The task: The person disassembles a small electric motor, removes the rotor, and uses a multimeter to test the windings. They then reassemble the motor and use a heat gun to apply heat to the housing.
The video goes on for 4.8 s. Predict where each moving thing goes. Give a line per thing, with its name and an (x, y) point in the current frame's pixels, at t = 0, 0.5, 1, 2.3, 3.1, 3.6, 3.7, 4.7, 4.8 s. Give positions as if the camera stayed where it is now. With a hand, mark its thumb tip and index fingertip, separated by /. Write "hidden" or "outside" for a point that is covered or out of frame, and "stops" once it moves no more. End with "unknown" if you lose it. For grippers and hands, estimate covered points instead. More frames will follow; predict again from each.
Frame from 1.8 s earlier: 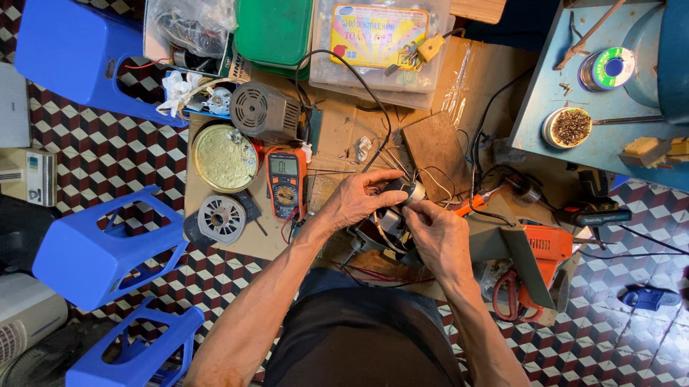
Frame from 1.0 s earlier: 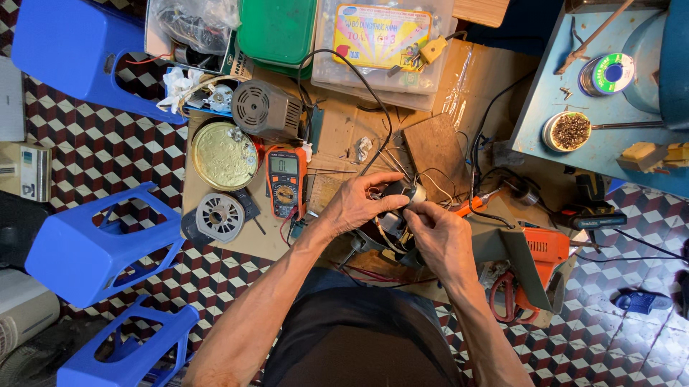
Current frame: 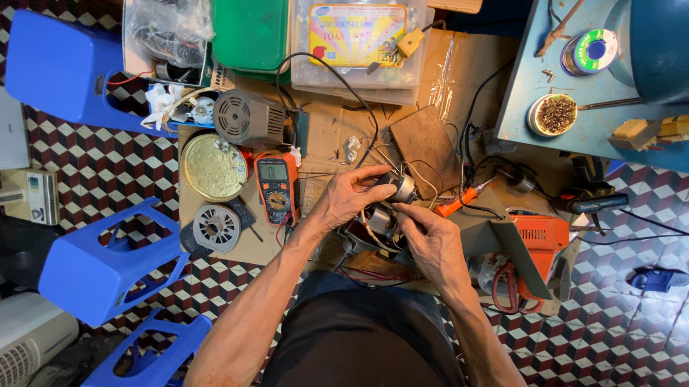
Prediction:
electric fan motor: (381, 218) (395, 208) (396, 207) (383, 217) (362, 225) (360, 228) (360, 229) (379, 249) (379, 250)
small round silver motor: (402, 188) (414, 182) (414, 183) (403, 191) (382, 200) (378, 201) (378, 202) (390, 217) (391, 217)
left hand: (390, 191)/(390, 168) (402, 183)/(401, 166) (403, 184)/(399, 167) (390, 197)/(388, 174) (366, 205)/(372, 181) (363, 206)/(369, 176) (363, 207)/(368, 180) (370, 240)/(373, 225) (373, 241)/(374, 227)
right hand: (401, 218)/(396, 206) (416, 211)/(409, 199) (415, 211)/(408, 199) (398, 211)/(394, 207) (377, 214)/(380, 220) (377, 220)/(376, 215) (379, 223)/(378, 217) (393, 241)/(386, 230) (393, 243)/(386, 230)

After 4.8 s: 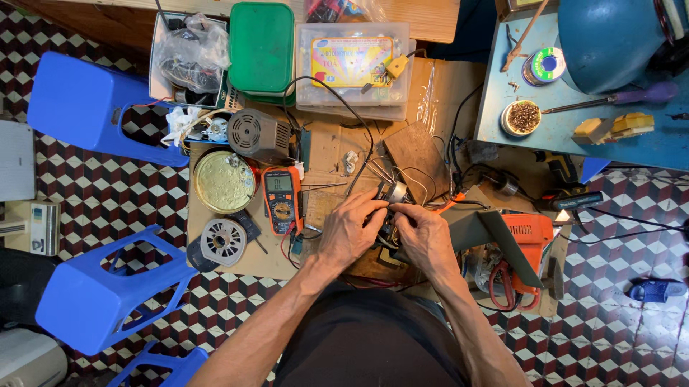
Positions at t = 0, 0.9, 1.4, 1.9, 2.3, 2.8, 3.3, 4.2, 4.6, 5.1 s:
electric fan motor: (388, 223) (402, 233) (413, 234) (419, 234) (415, 230) (409, 233) (397, 228) (374, 269) (358, 294) (359, 270)
gray housing with circuit board: (490, 236) (490, 236) (490, 236) (490, 236) (490, 236) (490, 236) (477, 245) (480, 290) (504, 307) (473, 277)
small round silver motor: (396, 192) (412, 211) (421, 213) (427, 212) (423, 208) (418, 212) (409, 205) (386, 248) (385, 272) (373, 261)
left hand: (382, 212)/(382, 202) (407, 226)/(394, 224) (413, 227)/(407, 227) (419, 226)/(409, 225) (412, 221)/(408, 220) (404, 222)/(401, 220) (397, 219)/(392, 220) (373, 262)/(370, 253) (370, 290)/(370, 276) (361, 281)/(358, 271)
right hand: (400, 215)/(393, 207) (446, 268)/(445, 245) (554, 279)/(553, 259) (551, 265)/(550, 247) (519, 269)/(514, 252) (441, 231)/(434, 220) (449, 248)/(436, 246) (409, 293)/(409, 284) (412, 303)/(425, 294) (398, 283)/(413, 256)

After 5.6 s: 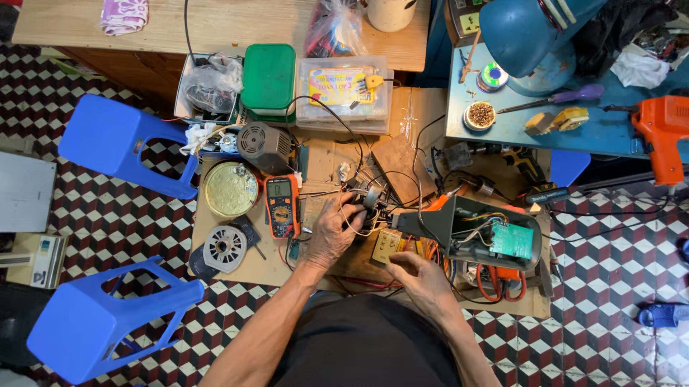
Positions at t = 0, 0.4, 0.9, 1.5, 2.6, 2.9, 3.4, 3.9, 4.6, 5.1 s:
electric fan motor: (361, 209) (385, 215) (359, 196) (344, 193) (349, 198) (353, 196) (353, 198) (348, 195) (351, 189) (356, 183)
small round silver motor: (371, 197) (400, 201) (373, 186) (359, 181) (366, 187) (367, 186) (369, 187) (361, 184) (366, 181) (371, 176)
left hand: (362, 216)/(360, 207) (380, 218)/(378, 209) (367, 203)/(361, 196) (344, 203)/(345, 192) (360, 207)/(354, 201) (363, 207)/(357, 199) (362, 213)/(355, 201) (356, 211)/(352, 197) (360, 197)/(354, 193) (365, 194)/(359, 189)
right hand: (389, 265)/(393, 256) (420, 206)/(416, 192) (373, 201)/(381, 168) (359, 194)/(366, 168) (366, 201)/(372, 173) (367, 201)/(373, 176) (369, 202)/(375, 173) (362, 199)/(368, 171) (368, 194)/(372, 168) (374, 192)/(379, 164)

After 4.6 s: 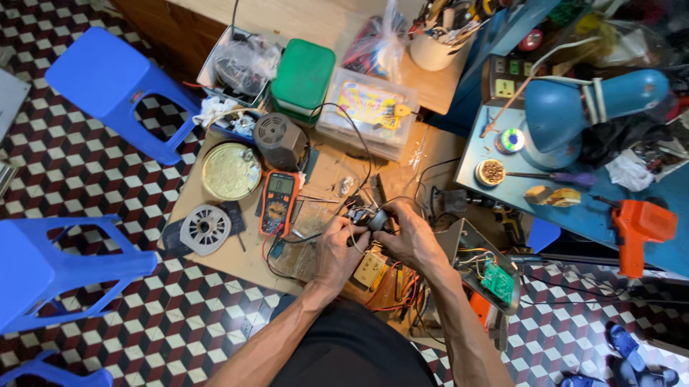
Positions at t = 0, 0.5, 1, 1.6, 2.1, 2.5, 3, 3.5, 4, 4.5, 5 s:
electric fan motor: (361, 224) (363, 220) (363, 216) (366, 220) (365, 224) (352, 227) (347, 224) (355, 223) (355, 225) (352, 227) (362, 219)
small round silver motor: (377, 220) (382, 217) (378, 214) (379, 217) (380, 221) (374, 215) (364, 210) (367, 211) (395, 174) hidden hidden
left hand: (367, 234)/(362, 228) (373, 233)/(367, 226) (369, 230)/(363, 224) (368, 234)/(362, 224) (363, 244)/(355, 243) (307, 210)/(305, 208) (317, 222)/(321, 188) (346, 233)/(359, 191) (355, 232)/(367, 184) (358, 222)/(366, 191) (359, 223)/(372, 183)
right hand: (376, 234)/(385, 209) (382, 233)/(392, 206) (377, 230)/(387, 203) (377, 230)/(387, 207) (379, 235)/(389, 211) (367, 225)/(382, 205) (352, 215)/(369, 196) (359, 215)/(373, 194) (406, 166)/(409, 175) (382, 175)/(398, 181) (396, 204)/(412, 190)

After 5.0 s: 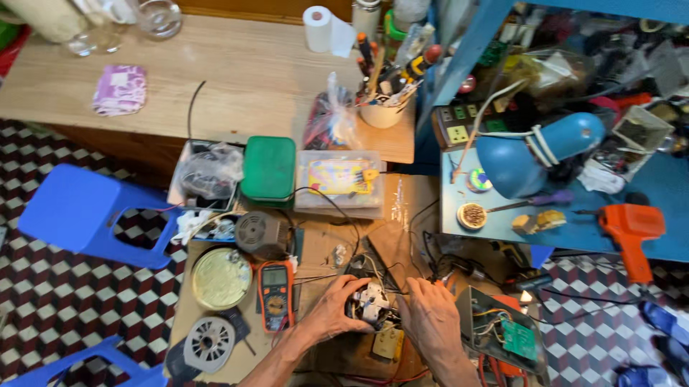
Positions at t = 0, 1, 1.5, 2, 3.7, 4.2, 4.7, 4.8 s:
electric fan motor: (368, 304) (354, 313) (368, 294) stops
gray housing with circuit board: (493, 328) (464, 338) (487, 315) stops
black and gold headlamp: hidden (680, 152) (680, 152) (680, 152) (680, 152) (660, 144) (594, 244) (578, 269)
left hand: (366, 329)/(368, 278) (351, 353)/(332, 295) (393, 352)/(379, 278) (382, 266)/(356, 248) (375, 283)/(348, 263) (328, 301)/(302, 290) (379, 306)/(368, 273) (391, 311)/(381, 270)
right hand: (399, 299)/(411, 280) (503, 363)/(538, 349) (585, 308)/(622, 294) (620, 243)/(676, 221) (684, 176)/outside (647, 147)/(675, 146) unknown

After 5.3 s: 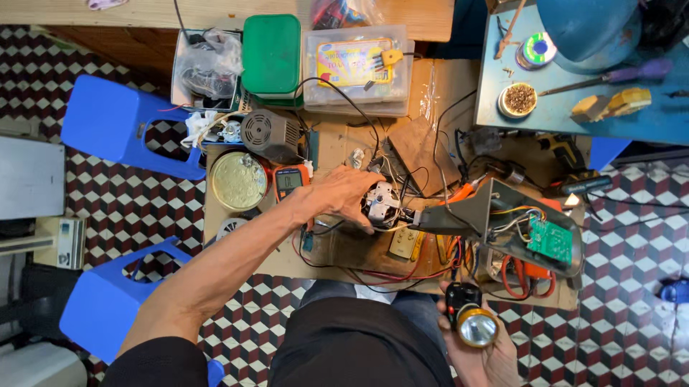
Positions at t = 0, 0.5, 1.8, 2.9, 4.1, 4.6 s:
electric fan motor: (382, 203) (371, 214) (356, 229) (358, 258) (340, 280) (341, 281)
gray housing with circuit board: (511, 224) (511, 224) (525, 258) (524, 266) (521, 326) (517, 323)
black and gold headlamp: (472, 318) (407, 288) (461, 193) hidden (382, 262) (385, 266)
left hand: (370, 232)/(387, 181) (368, 243)/(375, 190) (361, 262)/(351, 202) (369, 290)/(346, 227) (351, 310)/(339, 250) (352, 312)/(339, 251)
right hand: (492, 304)/(461, 281) (428, 294)/(415, 274) (479, 214)/(462, 204) (388, 259)/(381, 249) (385, 270)/(380, 253) (389, 264)/(379, 255)

